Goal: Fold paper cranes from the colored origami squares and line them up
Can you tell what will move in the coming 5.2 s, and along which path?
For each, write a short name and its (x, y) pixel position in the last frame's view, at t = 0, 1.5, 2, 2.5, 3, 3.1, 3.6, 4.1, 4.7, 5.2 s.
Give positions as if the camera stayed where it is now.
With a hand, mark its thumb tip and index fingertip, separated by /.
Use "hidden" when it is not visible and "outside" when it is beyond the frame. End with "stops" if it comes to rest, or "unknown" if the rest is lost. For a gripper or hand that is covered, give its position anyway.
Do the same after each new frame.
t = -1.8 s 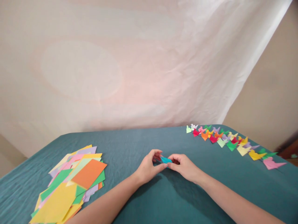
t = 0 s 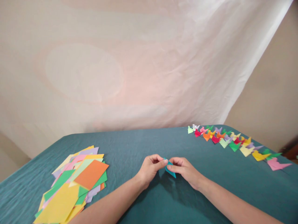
turquoise origami paper crane: (169, 167) (169, 167) (167, 165) (168, 163) (166, 159) (165, 158) (165, 160) (167, 165) (167, 167) (167, 169)
left hand: (169, 162)/(164, 166) (169, 159)/(166, 163) (168, 159)/(165, 164) (170, 163)/(165, 165) (166, 158)/(164, 163) (166, 157)/(164, 163) (165, 157)/(162, 162) (169, 163)/(166, 164) (169, 163)/(171, 165) (170, 164)/(171, 167)
right hand: (167, 167)/(170, 171) (167, 164)/(169, 170) (165, 169)/(169, 175) (165, 167)/(168, 174) (165, 167)/(169, 179) (165, 167)/(170, 181) (171, 158)/(172, 167) (170, 160)/(169, 165) (171, 158)/(166, 154) (171, 159)/(166, 157)

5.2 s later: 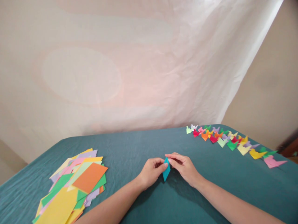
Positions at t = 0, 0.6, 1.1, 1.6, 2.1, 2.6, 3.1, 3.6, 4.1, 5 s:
left hand: (169, 165)/(170, 168) (169, 165)/(171, 167) (168, 164)/(171, 165) (168, 164)/(171, 164) (168, 163)/(171, 163) (168, 163)/(171, 163) (167, 163)/(171, 163) (166, 162)/(170, 162) (168, 161)/(169, 164) (167, 159)/(167, 165)
right hand: (170, 160)/(165, 158) (170, 162)/(167, 160) (171, 162)/(167, 160) (171, 162)/(169, 163) (172, 163)/(169, 162) (172, 162)/(170, 163) (171, 162)/(169, 164) (171, 162)/(170, 165) (171, 163)/(169, 165) (169, 165)/(168, 167)

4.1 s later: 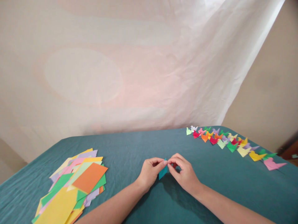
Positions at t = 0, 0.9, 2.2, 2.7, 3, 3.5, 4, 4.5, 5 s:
turquoise origami paper crane: (163, 170) (162, 171) (166, 169) (168, 162) (168, 164) stops

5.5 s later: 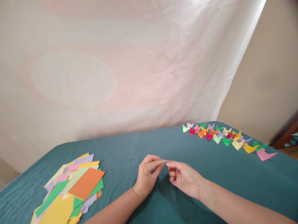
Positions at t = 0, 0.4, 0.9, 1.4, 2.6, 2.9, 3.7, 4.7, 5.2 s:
turquoise origami paper crane: (166, 164) (166, 163) (166, 163) (164, 163) (163, 168) (163, 169) (163, 171) (164, 168) (165, 167)
right hand: (168, 165)/(168, 164) (168, 165)/(168, 163) (168, 165)/(167, 163) (168, 161)/(168, 160) (167, 161)/(168, 165) (167, 163)/(167, 166) (167, 164)/(167, 167) (168, 161)/(167, 164) (168, 159)/(167, 164)

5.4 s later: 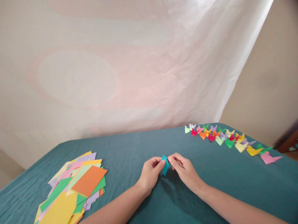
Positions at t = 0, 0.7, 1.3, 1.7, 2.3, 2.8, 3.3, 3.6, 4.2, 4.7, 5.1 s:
left hand: (166, 161)/(167, 164) (165, 161)/(162, 158) (164, 164)/(163, 157) (164, 166)/(166, 162) (163, 175)/(167, 172) (164, 182)/(169, 177) (160, 189)/(173, 183) (163, 184)/(170, 176) (165, 175)/(167, 174) stops
right hand: (170, 159)/(168, 164) (169, 161)/(168, 166) (169, 162)/(170, 166) (168, 164)/(170, 168) (168, 170)/(169, 166) (171, 174)/(166, 175) (172, 174)/(167, 174) (172, 173)/(167, 173) (171, 174)/(168, 174) (170, 173)/(168, 175) (169, 171)/(169, 172)

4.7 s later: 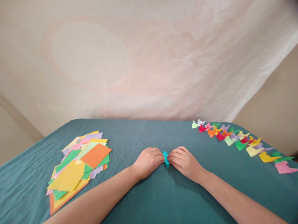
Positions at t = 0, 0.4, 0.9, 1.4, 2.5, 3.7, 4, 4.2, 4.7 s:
left hand: (164, 161)/(165, 161) (164, 161)/(166, 161) (165, 159)/(164, 159) (165, 161)/(168, 157) (167, 170)/(170, 158) (168, 173)/(169, 160) (168, 174)/(169, 160) stops

